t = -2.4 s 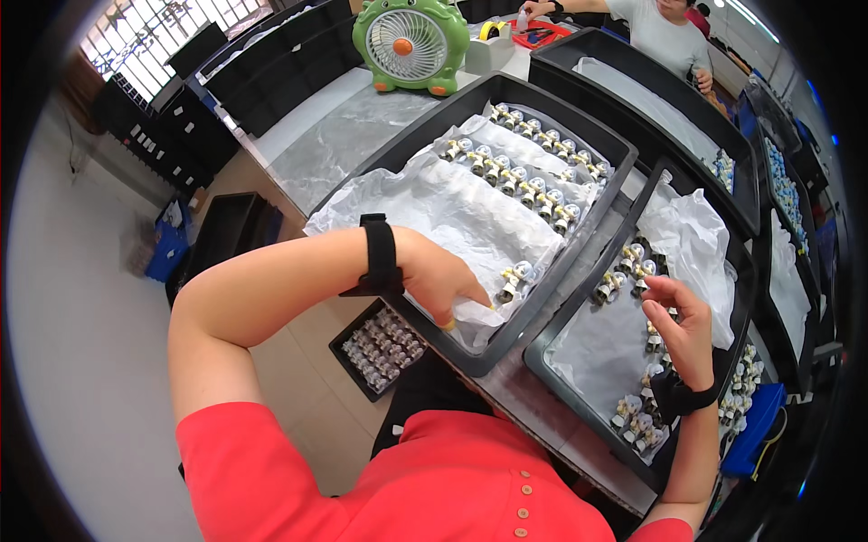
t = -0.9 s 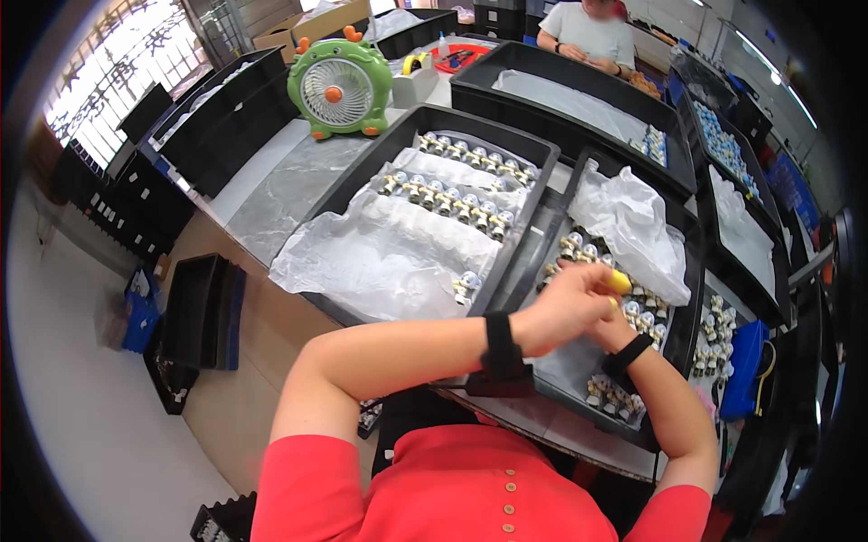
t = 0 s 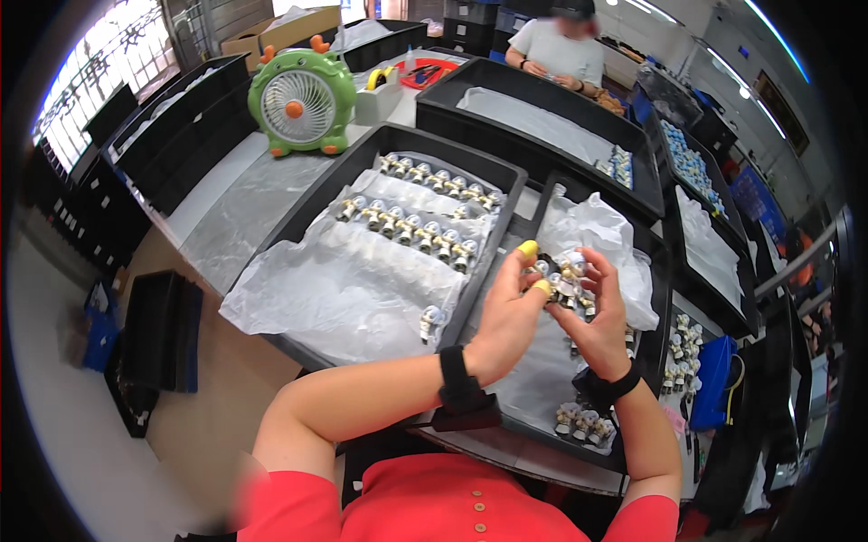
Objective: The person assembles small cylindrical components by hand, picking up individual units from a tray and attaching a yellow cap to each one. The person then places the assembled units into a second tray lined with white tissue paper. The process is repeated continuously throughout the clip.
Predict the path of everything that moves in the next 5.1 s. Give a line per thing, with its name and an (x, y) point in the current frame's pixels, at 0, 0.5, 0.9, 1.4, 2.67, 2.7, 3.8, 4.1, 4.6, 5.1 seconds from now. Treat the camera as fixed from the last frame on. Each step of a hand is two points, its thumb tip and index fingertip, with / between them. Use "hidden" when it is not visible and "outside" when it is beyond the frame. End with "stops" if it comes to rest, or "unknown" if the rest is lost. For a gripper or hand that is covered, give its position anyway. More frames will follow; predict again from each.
small white-haired figurine: (570, 280) (554, 278) (555, 282) (555, 276) (558, 282) (557, 286) (549, 301) (554, 297) (547, 293) (549, 290)
left hand: (546, 281)/(537, 248) (541, 273)/(544, 244) (538, 270)/(547, 246) (534, 264)/(544, 242) (535, 269)/(549, 259) (534, 269)/(549, 263) (528, 251)/(566, 271) (538, 261)/(571, 276) (532, 258)/(566, 275) (536, 258)/(569, 268)
right hand: (552, 307)/(584, 250) (547, 314)/(571, 256) (544, 316)/(576, 253) (545, 315)/(572, 249) (547, 317)/(593, 248) (547, 317)/(594, 249) (529, 329)/(579, 253) (528, 332)/(592, 244) (533, 333)/(582, 243) (536, 333)/(577, 245)

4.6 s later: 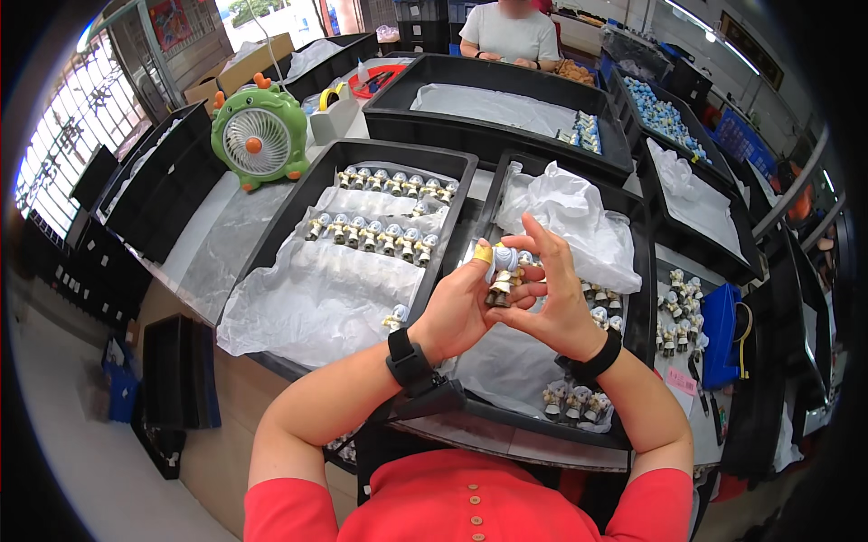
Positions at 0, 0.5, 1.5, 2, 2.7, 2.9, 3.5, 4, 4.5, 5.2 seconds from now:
small white-haired figurine: (502, 272) (503, 269) (503, 265) (502, 267) (500, 266) (502, 262) (510, 264) (512, 261) (511, 270) (323, 227)
left hand: (479, 241)/(521, 251) (483, 239)/(522, 244) (482, 242)/(517, 234) (478, 236)/(519, 232) (475, 234)/(520, 242) (475, 235)/(518, 240) (477, 242)/(515, 254) (486, 255)/(515, 260) (497, 259)/(527, 255) (325, 193)/(353, 187)
right hand: (496, 316)/(525, 215) (499, 315)/(523, 218) (506, 303)/(502, 256) (504, 303)/(518, 240) (502, 304)/(517, 236) (503, 302)/(514, 234) (509, 288)/(521, 233) (516, 293)/(535, 221) (511, 298)/(528, 219) (519, 290)/(555, 206)

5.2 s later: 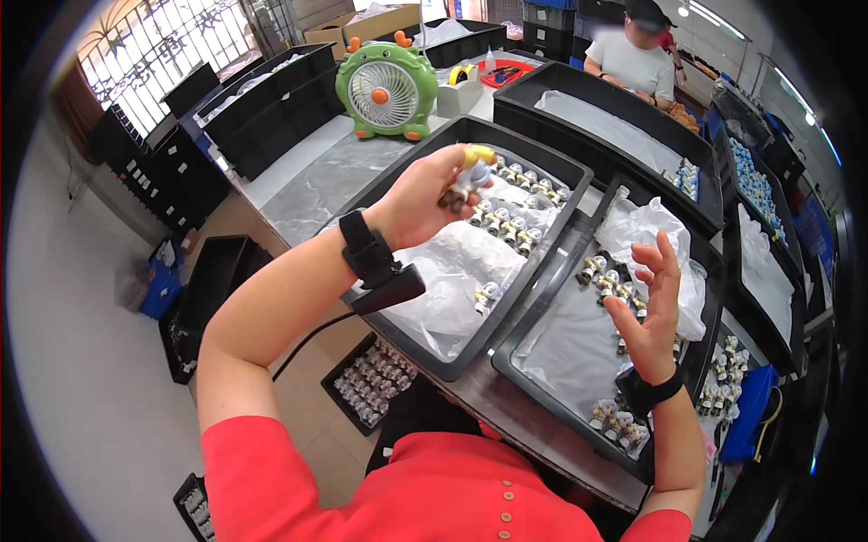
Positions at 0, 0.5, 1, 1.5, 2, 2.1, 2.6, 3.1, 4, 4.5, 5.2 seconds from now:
small white-haired figurine: (468, 183) (473, 269) (469, 286) (469, 280) stops
small white-haired figurine: hidden hidden hidden hidden hidden hidden hidden (615, 301) (610, 276) (608, 272) (607, 269)
left hand: (469, 155)/(493, 159) (474, 282)/(470, 255) (468, 289)/(463, 267) (463, 277)/(454, 266) (465, 288)/(460, 280) (464, 285)/(458, 280) (576, 224)/(582, 221) (594, 269)/(600, 255) (609, 292)/(610, 244) (607, 290)/(607, 242) (585, 263)/(606, 234)
right hand: (611, 299)/(661, 233) (608, 297)/(632, 242) (615, 293)/(625, 251) (614, 293)/(618, 260) (609, 295)/(608, 270) (610, 294)/(610, 269) (616, 304)/(616, 288) (611, 319)/(614, 285) (601, 295)/(624, 247) (599, 301)/(633, 238) (596, 308)/(638, 234)

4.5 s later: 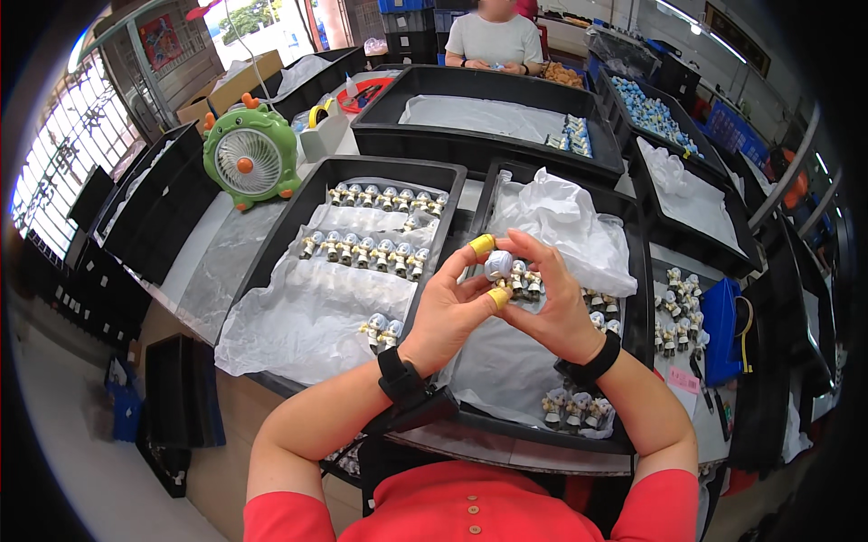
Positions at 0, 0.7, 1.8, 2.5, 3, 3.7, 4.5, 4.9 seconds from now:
small white-haired figurine: (499, 274) (498, 271) (497, 285) (493, 291) (494, 287) (492, 285) (489, 277) (488, 278)
left hand: (504, 293)/(491, 241) (470, 275)/(486, 234) (513, 297)/(517, 264) (469, 254)/(519, 264) (468, 251)/(520, 260) (466, 255)/(513, 263) (459, 254)/(496, 255) (461, 254)/(498, 245)
right hand: (502, 305)/(513, 230) (501, 313)/(516, 224) (491, 317)/(505, 246) (488, 334)/(520, 224) (492, 328)/(526, 221) (493, 324)/(521, 219) (498, 314)/(516, 282) (496, 314)/(512, 305)

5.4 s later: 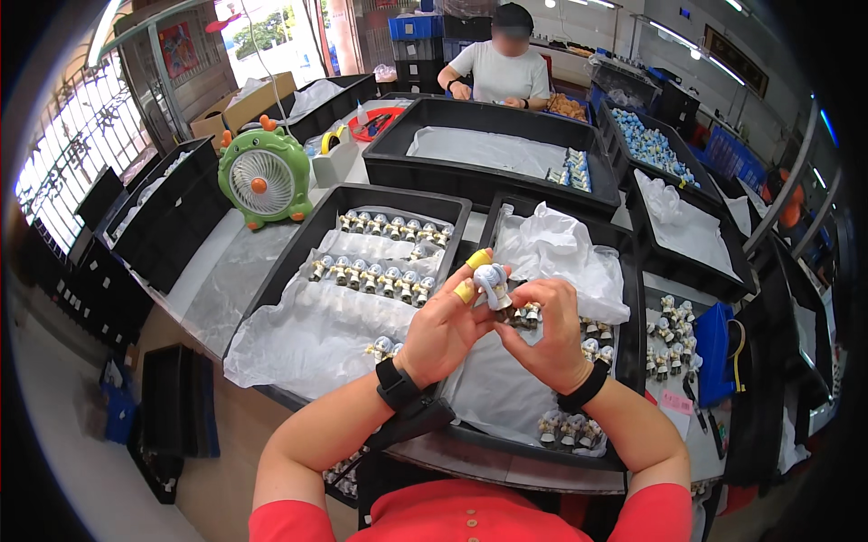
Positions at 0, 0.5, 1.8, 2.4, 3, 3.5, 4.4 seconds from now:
small white-haired figurine: (494, 289) (503, 283) (353, 340) stops
small white-haired figurine: hidden hidden hidden hidden (564, 388) (569, 364) (495, 308)
left hand: (467, 279)/(489, 254) (496, 302)/(486, 254) (361, 348)/(353, 324) (359, 348)/(354, 328) (349, 339)/(347, 310) (506, 333)/(515, 322) (486, 300)/(499, 290)
right hand: (506, 324)/(520, 293) (518, 306)/(512, 270) (504, 334)/(503, 280) (506, 332)/(499, 286) (516, 338)/(506, 324) (568, 392)/(553, 362) (503, 340)/(499, 280)

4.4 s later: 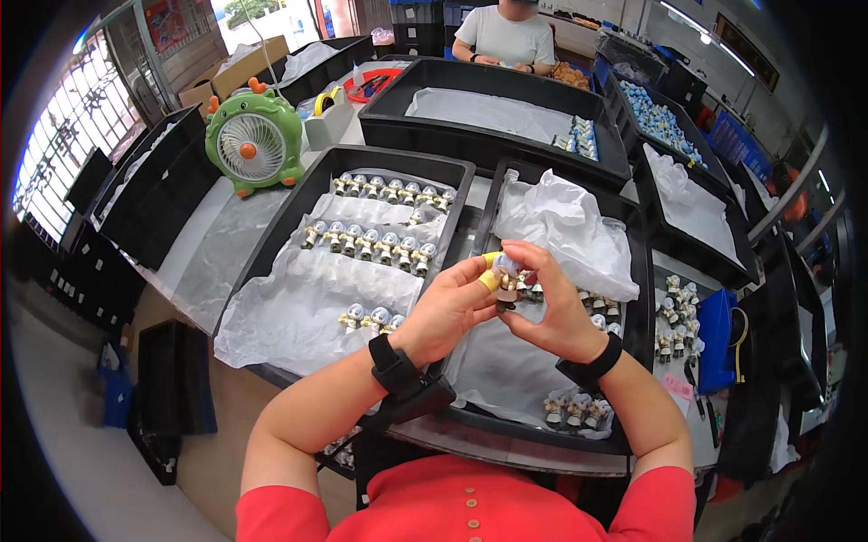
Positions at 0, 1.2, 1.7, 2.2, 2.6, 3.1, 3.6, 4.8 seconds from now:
small white-haired figurine: (506, 282) (511, 289) (516, 309) (505, 300) (504, 297) (507, 294) stops
left hand: (494, 271)/(506, 260) (498, 276)/(505, 259) (497, 273)/(531, 283) (482, 267)/(525, 277) (484, 270)/(524, 270) (490, 264)/(516, 262) (503, 297)/(509, 255) (509, 302)/(510, 262)
right hand: (510, 314)/(509, 250) (509, 317)/(523, 247) (485, 350)/(525, 247) (492, 345)/(527, 242) (494, 341)/(514, 249) (500, 325)/(515, 264) (527, 288)/(526, 260) (520, 289)/(518, 262)

